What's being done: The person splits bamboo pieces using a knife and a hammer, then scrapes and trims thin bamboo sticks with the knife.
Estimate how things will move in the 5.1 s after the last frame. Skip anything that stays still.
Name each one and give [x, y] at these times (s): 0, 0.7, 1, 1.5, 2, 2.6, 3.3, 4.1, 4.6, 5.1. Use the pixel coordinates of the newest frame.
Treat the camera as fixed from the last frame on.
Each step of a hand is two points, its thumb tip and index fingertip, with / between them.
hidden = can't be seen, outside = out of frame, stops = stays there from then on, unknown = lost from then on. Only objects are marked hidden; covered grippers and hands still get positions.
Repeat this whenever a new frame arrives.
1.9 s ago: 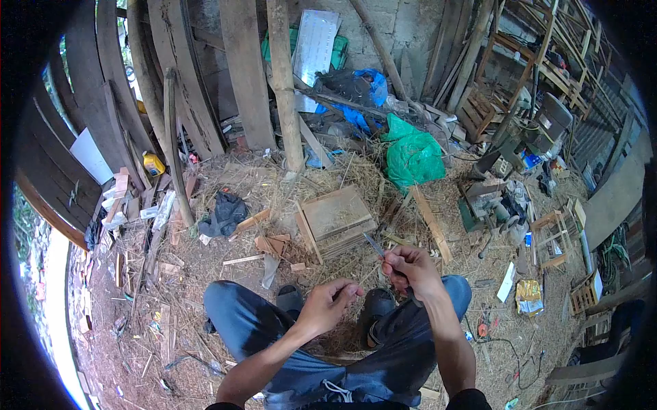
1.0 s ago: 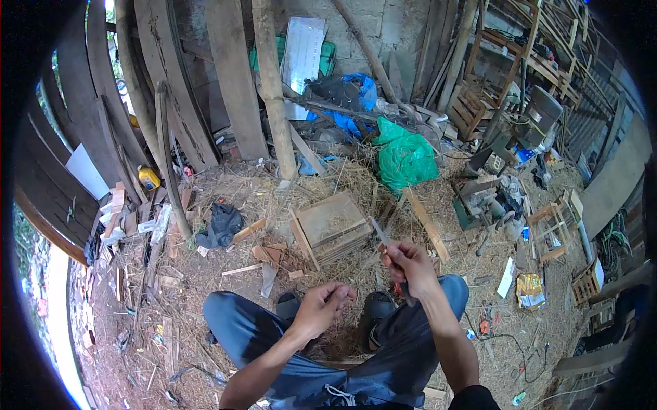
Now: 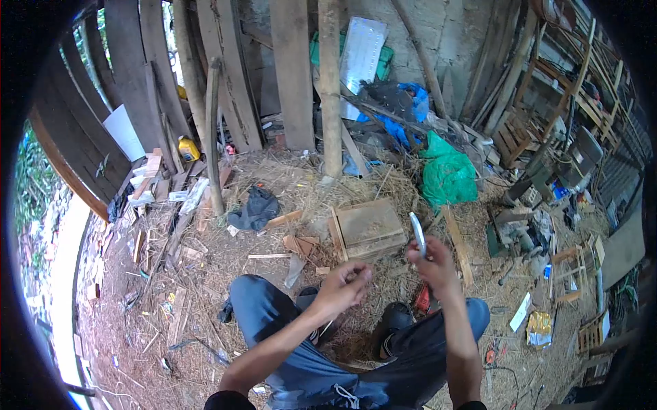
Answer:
knife with dark handle: [420, 240] [300, 224] [298, 243] [295, 233] [310, 231] [393, 215] [366, 235] [435, 203] [440, 249] [420, 251]
thin bamboo stick: [337, 314] [275, 189] [284, 220] [288, 224] [291, 220] hidden hidden hidden hidden hidden
flat bamboo strip: [340, 235] [340, 235] [340, 235] [340, 235] [340, 235] [340, 235] [341, 241] [399, 219] [413, 266] [407, 269]
left hand: [370, 273]/[374, 282] [277, 194]/[279, 192] [289, 232]/[291, 232] [290, 234]/[292, 233] [293, 223]/[293, 221] [352, 202]/[350, 199] [335, 209]/[329, 213] [406, 183]/[401, 184] [430, 245]/[424, 244] [420, 250]/[415, 249]
right hand: [413, 248]/[414, 245] [293, 228]/[294, 231] [293, 246]/[296, 250] [291, 237]/[291, 235] [306, 235]/[307, 236] [391, 219]/[389, 217] [370, 241]/[377, 228] [431, 209]/[432, 214] [441, 250]/[444, 252] [427, 258]/[428, 253]

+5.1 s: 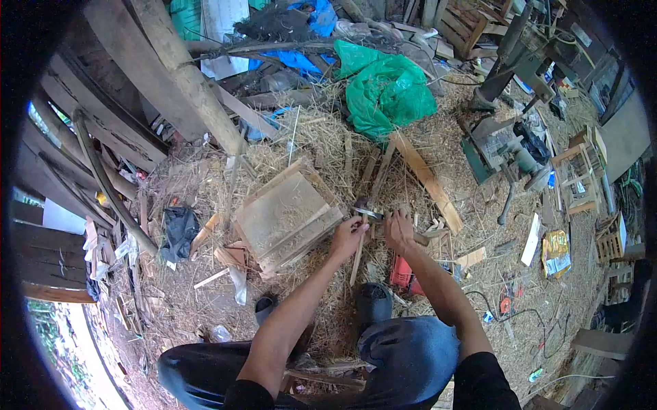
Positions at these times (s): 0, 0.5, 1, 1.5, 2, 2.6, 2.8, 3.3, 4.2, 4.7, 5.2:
knife with dark handle: [374, 214] [369, 220] [294, 188] [213, 198] [205, 194] [209, 190] [195, 189] [204, 209] [187, 192] [196, 206] [196, 217]
wooden-handled claw hammer: [398, 227] [387, 227] [332, 212] [241, 228] [230, 231] [245, 245] [246, 228] [248, 216] [252, 213] stops
flat bamboo strip: [359, 251] [336, 264] [177, 241] [181, 186] [220, 216] [214, 206] [212, 203] [230, 215] [236, 219] stops
left hand: [367, 223]/[361, 220] [335, 224]/[332, 218] [157, 204]/[166, 197] [194, 203]/[197, 183] [207, 199]/[218, 188] [220, 207]/[221, 207] [203, 197]/[206, 198] [217, 224]/[217, 209] [189, 203]/[186, 188] [195, 211]/[198, 191] [198, 224]/[202, 204]
right hand: [386, 223]/[387, 213] [377, 231]/[390, 226] [309, 201]/[304, 203] [216, 216]/[217, 211] [205, 223]/[214, 217] [217, 238]/[218, 218] [220, 228]/[232, 219] [228, 213]/[233, 200] [230, 204]/[238, 195] [228, 203]/[237, 197] [231, 216]/[239, 199]

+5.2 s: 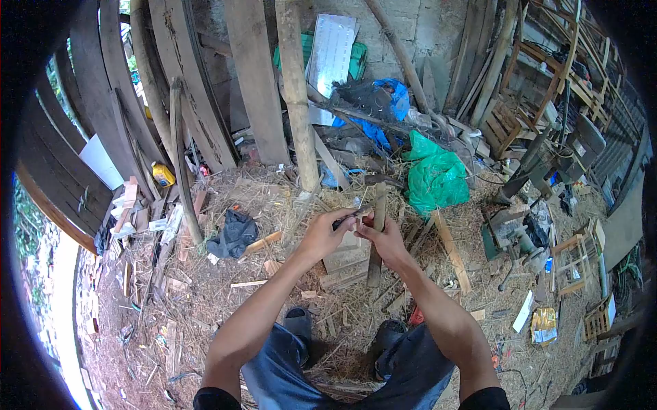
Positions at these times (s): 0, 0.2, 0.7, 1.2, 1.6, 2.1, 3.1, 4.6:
knife with dark handle: [349, 217] [348, 219] [352, 220] [354, 220] [356, 220] [358, 231] [357, 230] [348, 211]
wooden-handled claw hammer: [378, 228] [377, 228] [378, 229] [378, 230] [379, 230] [381, 238] [381, 236] [414, 236]
left hand: [353, 221]/[353, 212] [353, 224]/[354, 213] [348, 229]/[352, 220] [345, 228]/[353, 218] [351, 227]/[354, 218] [348, 239]/[354, 231] [351, 239]/[353, 231] [339, 219]/[342, 215]
right hand: [361, 226]/[368, 218] [362, 225]/[365, 220] [362, 228]/[364, 222] [362, 227]/[366, 222] [364, 228]/[366, 221] [364, 239]/[366, 230] [365, 237]/[366, 227] [404, 228]/[401, 227]

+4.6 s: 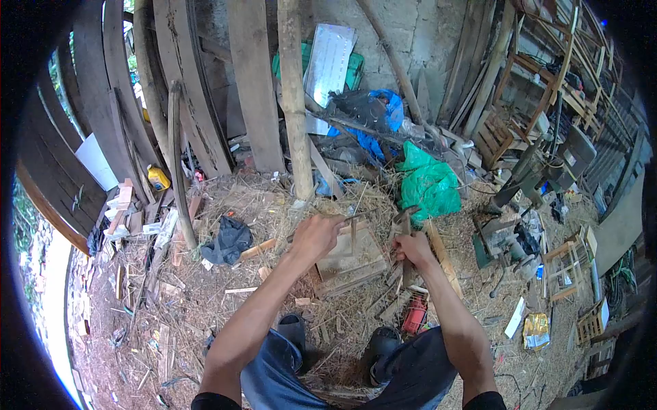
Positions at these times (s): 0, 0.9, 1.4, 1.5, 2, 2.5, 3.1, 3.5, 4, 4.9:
knife with dark handle: [345, 219] [352, 226] [349, 229] [350, 228] [353, 230] [352, 229] [357, 240] [358, 240] [357, 240] [356, 234]
wooden-handled claw hammer: [408, 244] [383, 227] [374, 226] [374, 226] [376, 228] [375, 226] [378, 235] [377, 236] [375, 236] [384, 234]
left hand: [337, 227]/[339, 223] [344, 234]/[344, 236] [345, 236]/[346, 232] [346, 237]/[347, 232] [347, 237]/[346, 233] [346, 237]/[346, 231] [337, 253]/[343, 246] [343, 248]/[352, 238] [338, 248]/[349, 238] [339, 242]/[349, 232]
right hand: [398, 236]/[395, 236] [365, 233]/[376, 225] [357, 234]/[363, 229] [357, 234]/[363, 229] [358, 238]/[364, 231] [358, 236]/[362, 231] [360, 246]/[365, 238] [360, 247]/[366, 241] [357, 248]/[364, 241] [369, 243]/[377, 240]

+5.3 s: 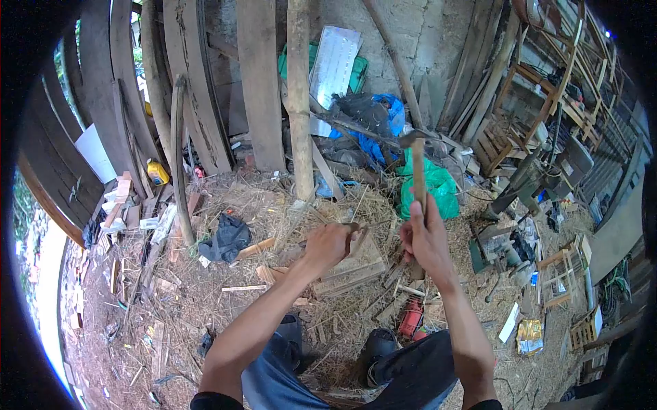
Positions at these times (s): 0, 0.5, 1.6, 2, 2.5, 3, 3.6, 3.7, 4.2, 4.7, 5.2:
knife with dark handle: [362, 228] [361, 228] [351, 224] [351, 223] [351, 228] [355, 243] [356, 242] [358, 240] [356, 243] [344, 240] [372, 249]
wooden-handled claw hammer: [419, 195] [389, 214] [381, 228] [399, 207] [423, 201] [387, 247] [383, 249] [385, 247] [383, 251] [398, 266] [375, 299]
flat bamboo strip: [359, 241] [359, 242] [364, 241] [362, 244] [362, 243] [366, 242] [371, 235] [374, 232] [374, 225] [351, 221] [377, 203]
left hand: [350, 235]/[354, 230] [347, 237]/[351, 232] [344, 233]/[339, 224] [346, 232]/[339, 223] [345, 235]/[336, 231] [351, 249]/[343, 243] [353, 249]/[345, 242] [355, 247]/[350, 241] [353, 250]/[351, 241] [343, 245]/[340, 242] [372, 252]/[377, 245]
right hand: [411, 207]/[410, 205] [388, 237]/[393, 241] [383, 242]/[389, 243] [399, 233]/[403, 229] [414, 227]/[420, 224] [388, 256]/[394, 255] [381, 261]/[386, 259] [384, 258]/[389, 258] [380, 263]/[385, 264] [395, 278]/[401, 272] [375, 236]/[367, 246]

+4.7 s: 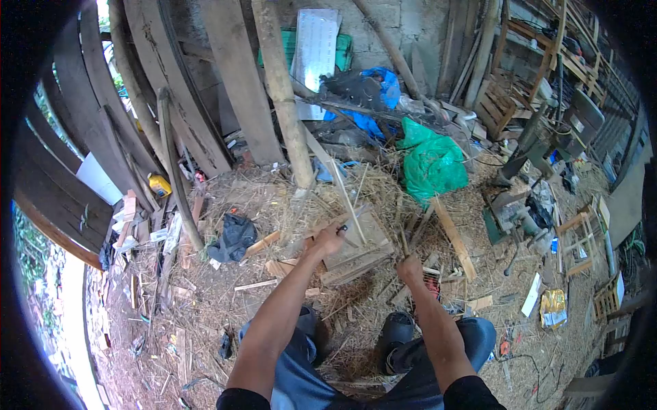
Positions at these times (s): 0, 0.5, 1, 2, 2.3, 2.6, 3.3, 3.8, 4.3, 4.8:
knife with dark handle: [343, 227] [370, 234] [355, 243] [353, 263] [375, 250] [327, 225] [338, 230] [349, 218] [353, 202] [370, 209]
wooden-handled claw hammer: [406, 247] [384, 284] stops
flat bamboo strip: [348, 205] [369, 184] [346, 191] [325, 208] [297, 228] [301, 236] [302, 254] [317, 250] [311, 279] [311, 279]
narrow split bamboo stick: hidden hidden hidden [336, 211] [316, 235] [303, 215] [318, 221] [327, 210] [339, 201] [349, 183]
left hand: [342, 232]/[340, 228] [368, 238]/[374, 229] [353, 200]/[351, 198] [332, 187]/[333, 191] [297, 199]/[299, 199] [299, 202]/[303, 202] [309, 253]/[302, 251] [315, 247]/[315, 245] [337, 227]/[336, 227] [333, 224]/[342, 227]
right hand: [403, 259]/[410, 252] [372, 220]/[364, 230] [352, 250]/[361, 254] [370, 278]/[370, 274] [379, 247]/[388, 248] [316, 248]/[328, 244] [331, 245]/[335, 242] [343, 236]/[347, 233] [338, 219]/[342, 214] [376, 214]/[380, 218]

